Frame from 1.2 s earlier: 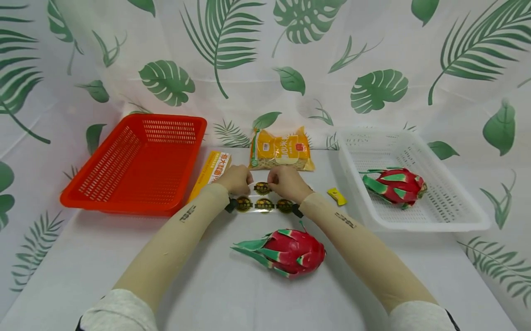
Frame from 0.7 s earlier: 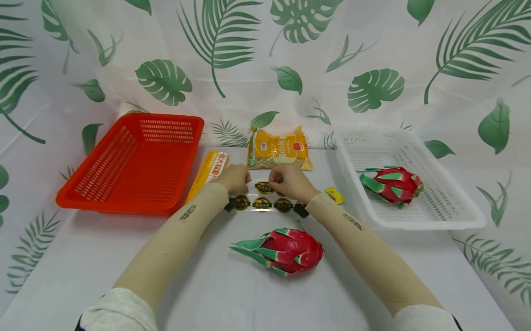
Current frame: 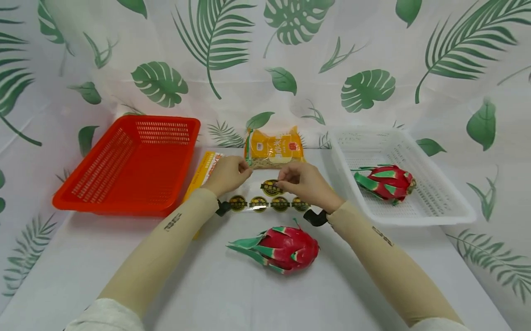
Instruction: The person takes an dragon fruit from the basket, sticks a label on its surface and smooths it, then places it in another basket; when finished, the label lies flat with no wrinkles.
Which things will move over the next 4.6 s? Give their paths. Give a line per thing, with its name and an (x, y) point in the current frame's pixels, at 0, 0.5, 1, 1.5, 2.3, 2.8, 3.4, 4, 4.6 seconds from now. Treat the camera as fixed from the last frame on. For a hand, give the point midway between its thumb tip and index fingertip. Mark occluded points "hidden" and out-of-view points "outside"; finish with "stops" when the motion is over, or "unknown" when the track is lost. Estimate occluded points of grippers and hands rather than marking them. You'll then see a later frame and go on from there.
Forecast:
oval black and gold label: (271, 188) (280, 198) (291, 211) (305, 230) (309, 238) stops
left hand: (261, 173) (283, 194) (292, 212) (305, 229) (310, 234) (307, 229) (309, 235) (307, 238) (306, 239)
right hand: (287, 183) (297, 192) (306, 205) (319, 224) (319, 233) (312, 228) (321, 228) (315, 235) (315, 237)

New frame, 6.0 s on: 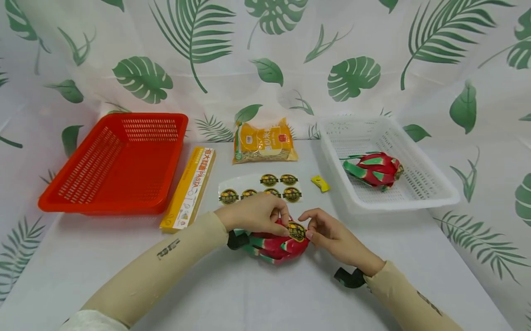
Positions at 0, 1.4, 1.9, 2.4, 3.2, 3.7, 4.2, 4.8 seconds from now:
red dragon fruit with green scales: (276, 242) (302, 208) (357, 175) (383, 175) (389, 187) (389, 189) (389, 189) (393, 189)
oval black and gold label: (296, 232) (316, 197) (371, 163) (402, 167) hidden hidden hidden hidden
left hand: (294, 230) (308, 207) (359, 174) (388, 175) (399, 189) (391, 187) stops
right hand: (313, 226) (417, 204) stops

